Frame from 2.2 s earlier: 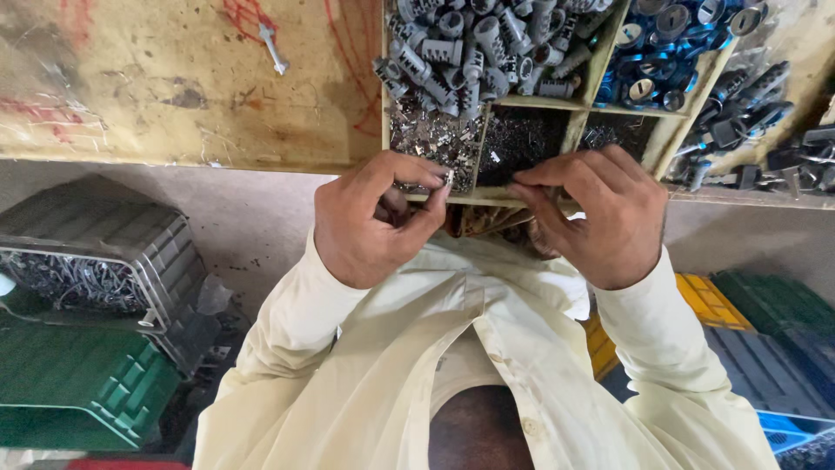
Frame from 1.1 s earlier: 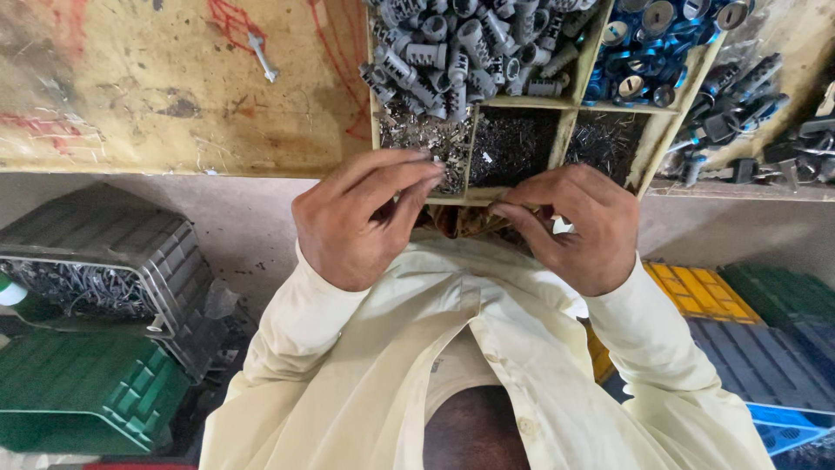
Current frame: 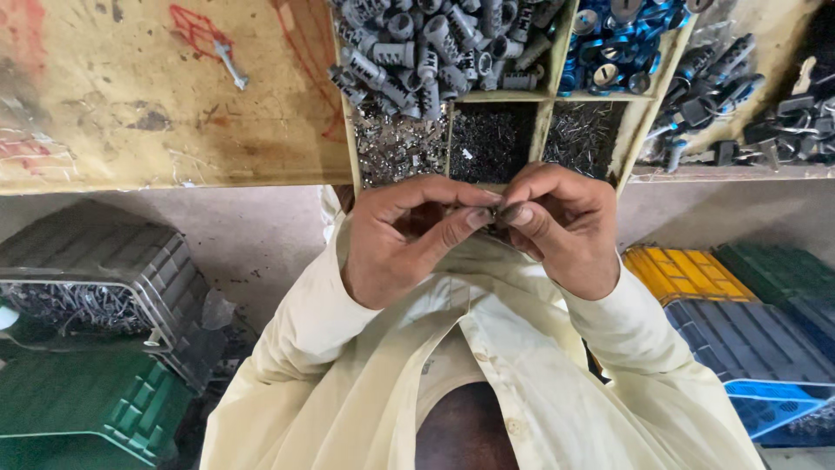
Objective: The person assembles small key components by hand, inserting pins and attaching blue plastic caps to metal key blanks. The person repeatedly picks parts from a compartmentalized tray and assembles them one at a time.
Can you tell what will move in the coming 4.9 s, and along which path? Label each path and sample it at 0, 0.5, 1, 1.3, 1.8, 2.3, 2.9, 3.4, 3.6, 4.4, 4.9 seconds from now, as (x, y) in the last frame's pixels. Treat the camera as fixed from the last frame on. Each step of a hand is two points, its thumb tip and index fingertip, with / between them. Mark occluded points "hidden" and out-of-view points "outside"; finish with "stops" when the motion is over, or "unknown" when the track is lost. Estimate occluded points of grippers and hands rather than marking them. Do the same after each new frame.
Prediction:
small metal lock plate: (494, 211) (495, 210) (513, 201) (555, 213) (552, 203) (601, 190) (592, 195) (570, 207) (518, 209) (522, 213) hidden
left hand: (476, 219)/(490, 200) (473, 222)/(481, 204) (503, 212)/(507, 190) (540, 231)/(547, 208) (538, 218)/(547, 190) (591, 210)/(594, 179) (571, 196)/(589, 201) (559, 216)/(565, 203) (504, 231)/(503, 207) (510, 228)/(501, 213) (511, 214)/(491, 193)
right hand: (516, 209)/(511, 208) (503, 212)/(525, 202) (583, 160)/(595, 155) (591, 169)/(609, 161) (594, 169)/(601, 165) (619, 174)/(628, 164) (597, 204)/(630, 208) (577, 199)/(615, 202) (536, 220)/(534, 211) (542, 215)/(550, 188) (536, 208)/(537, 188)

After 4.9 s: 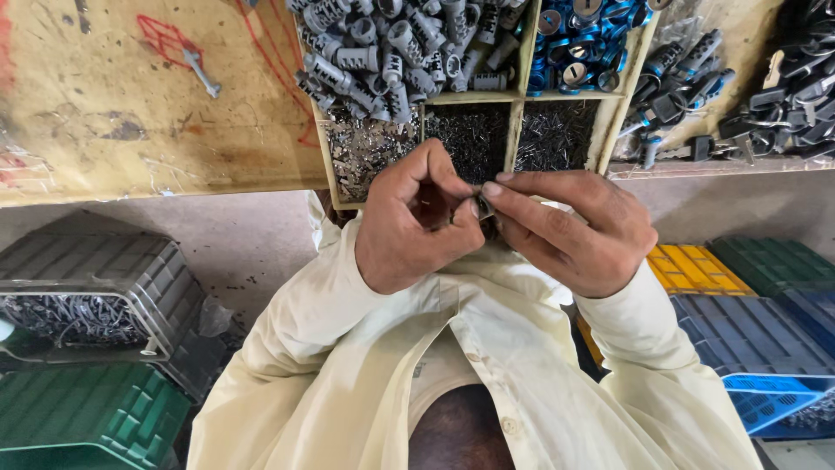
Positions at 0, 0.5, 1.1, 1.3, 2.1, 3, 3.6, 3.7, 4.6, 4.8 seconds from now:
bunch of keys with lock cylinders: (676, 94) (676, 94) (676, 94) (676, 94) (676, 94) (687, 102) (677, 129) (683, 123) (685, 69) (685, 69)
grey lock cylinder: (484, 208) (488, 239) (535, 202) (528, 192) (516, 219) (612, 157) (630, 154) (635, 158) hidden hidden
blue lock cap: hidden hidden hidden hidden (534, 228) (637, 161) (653, 158) (658, 163) hidden hidden
left hand: (478, 216)/(455, 196) (476, 257)/(495, 228) (520, 228)/(547, 193) (514, 216)/(534, 174) (519, 242)/(551, 207) (620, 182)/(635, 141) (640, 178)/(652, 144) (646, 178)/(659, 146) (434, 193)/(427, 169) (390, 182)/(382, 168)
right hand: (503, 208)/(497, 189) (491, 258)/(509, 246) (608, 99)/(590, 96) (606, 102)/(613, 93) (542, 230)/(550, 218) (696, 148)/(738, 131) (680, 164)/(707, 157) (688, 153)/(715, 147) (523, 154)/(532, 132) (479, 180)/(479, 156)

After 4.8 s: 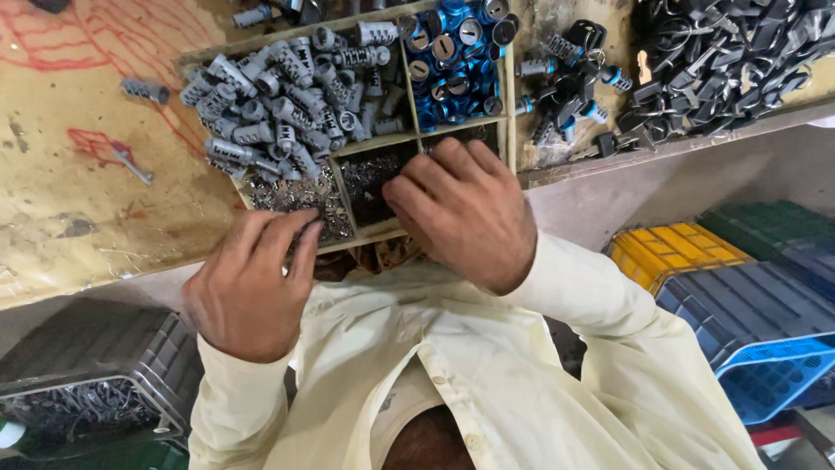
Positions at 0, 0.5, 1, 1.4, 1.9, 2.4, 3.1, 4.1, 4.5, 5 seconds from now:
small metal lock plate: hidden (320, 222) (317, 224) (341, 253) (413, 232) (416, 231) (405, 251) (451, 225) (466, 215) (455, 201)
left hand: (318, 226)/(306, 215) (321, 234)/(296, 236) (312, 248)/(305, 238) (322, 261)/(335, 246) (387, 246)/(396, 226) (390, 244)/(402, 224) (389, 259)/(397, 242) (440, 238)/(447, 224) (450, 222)/(472, 219) (439, 210)/(457, 205)
right hand: (401, 210)/(390, 190) (392, 219)/(389, 207) (397, 217)/(395, 205) (420, 203)/(426, 199) (435, 219)/(435, 213) (437, 226)/(439, 218) (452, 185)/(452, 176) (500, 180)/(507, 175) (471, 220)/(485, 221) (468, 200)/(475, 202)

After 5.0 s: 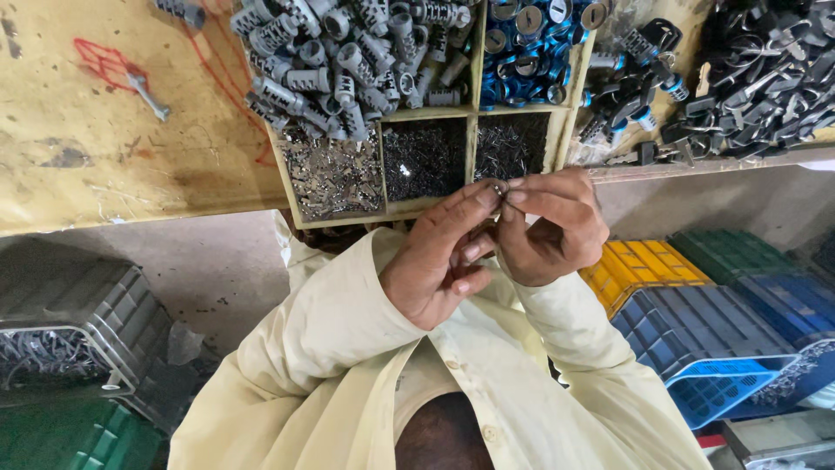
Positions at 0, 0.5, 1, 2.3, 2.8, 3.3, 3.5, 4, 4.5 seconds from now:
grey lock cylinder: hidden hidden hidden (487, 236) (463, 217) (470, 223) (468, 216) (468, 232) (513, 241)
blue lock cap: hidden hidden hidden hidden hidden (489, 213) (479, 206) (482, 234) (534, 245)
small metal lock plate: (498, 191) (459, 224) (387, 208) hidden hidden hidden hidden hidden hidden
left hand: (480, 198)/(497, 195) (454, 240)/(453, 221) (381, 223)/(377, 204) (471, 262)/(474, 227) (448, 242)/(464, 206) (462, 238)/(483, 207) (455, 236)/(469, 200) (466, 252)/(475, 209) (519, 273)/(534, 229)
right hand: (512, 192)/(525, 195) (468, 226)/(479, 229) (435, 84)/(418, 53) (470, 233)/(493, 226) (547, 83)/(555, 84) (499, 214)/(510, 214) (495, 213)/(508, 194) (499, 242)/(492, 205) (544, 254)/(550, 211)

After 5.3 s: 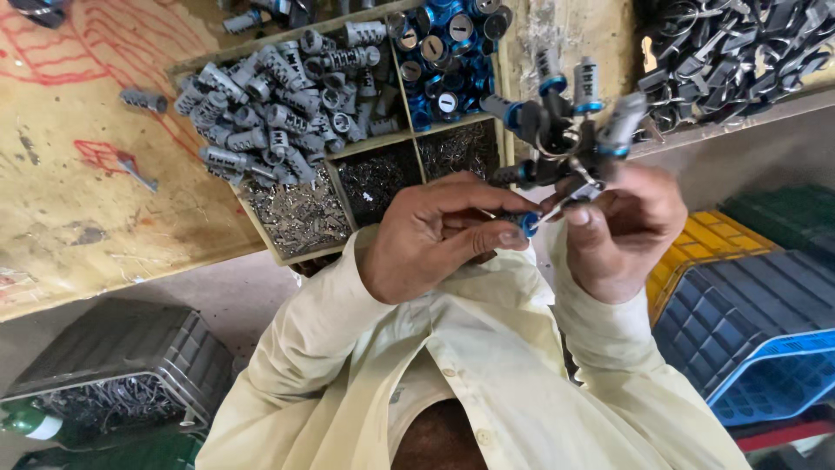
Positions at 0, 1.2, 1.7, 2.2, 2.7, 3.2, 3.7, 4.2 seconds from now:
small metal lock plate: hidden hidden (299, 238) (297, 245) (393, 233) (413, 236) stops
left hand: (505, 232)/(525, 203) (295, 251)/(283, 241) (304, 255)/(285, 240) (293, 261)/(283, 246) (358, 249)/(352, 231) (386, 254)/(395, 231) (390, 263)/(395, 241) (393, 255)/(394, 235)
right hand: (582, 210)/(609, 181) (350, 206)/(340, 191) (373, 232)/(354, 220) (382, 226)/(375, 208) (423, 221)/(426, 211) (440, 238)/(440, 236) (423, 246)/(437, 235) (437, 242)/(435, 230)

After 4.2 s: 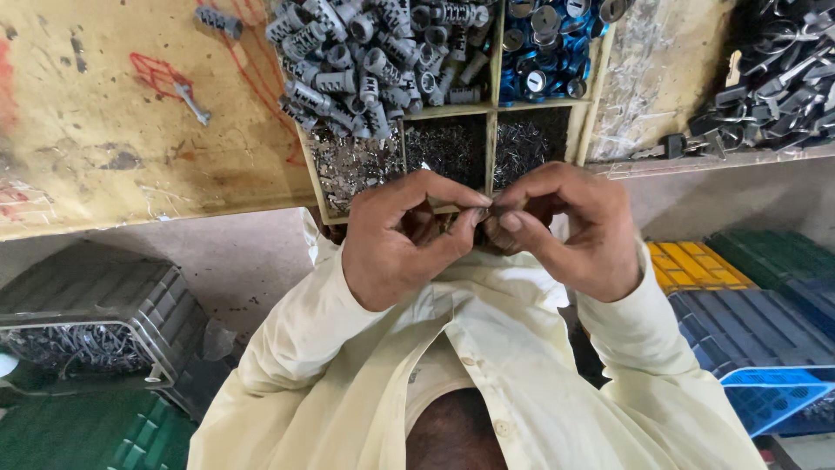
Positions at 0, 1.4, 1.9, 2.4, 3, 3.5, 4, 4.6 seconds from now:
grey lock cylinder: hidden hidden hidden hidden hidden hidden (464, 197) (474, 219)
small metal lock plate: (484, 209) (487, 229) (512, 204) (530, 200) (502, 202) (397, 240) (437, 224) (459, 223)
left hand: (467, 223)/(471, 203) (479, 224)/(479, 204) (504, 216)/(504, 193) (519, 199)/(540, 191) (487, 214)/(493, 199) (392, 246)/(399, 231) (427, 237)/(423, 216) (452, 240)/(436, 224)
right hand: (509, 217)/(512, 204) (540, 152)/(550, 144) (568, 168)/(574, 165) (539, 205)/(557, 206) (503, 206)/(527, 200) (410, 250)/(407, 232) (485, 200)/(500, 176) (493, 221)/(481, 205)

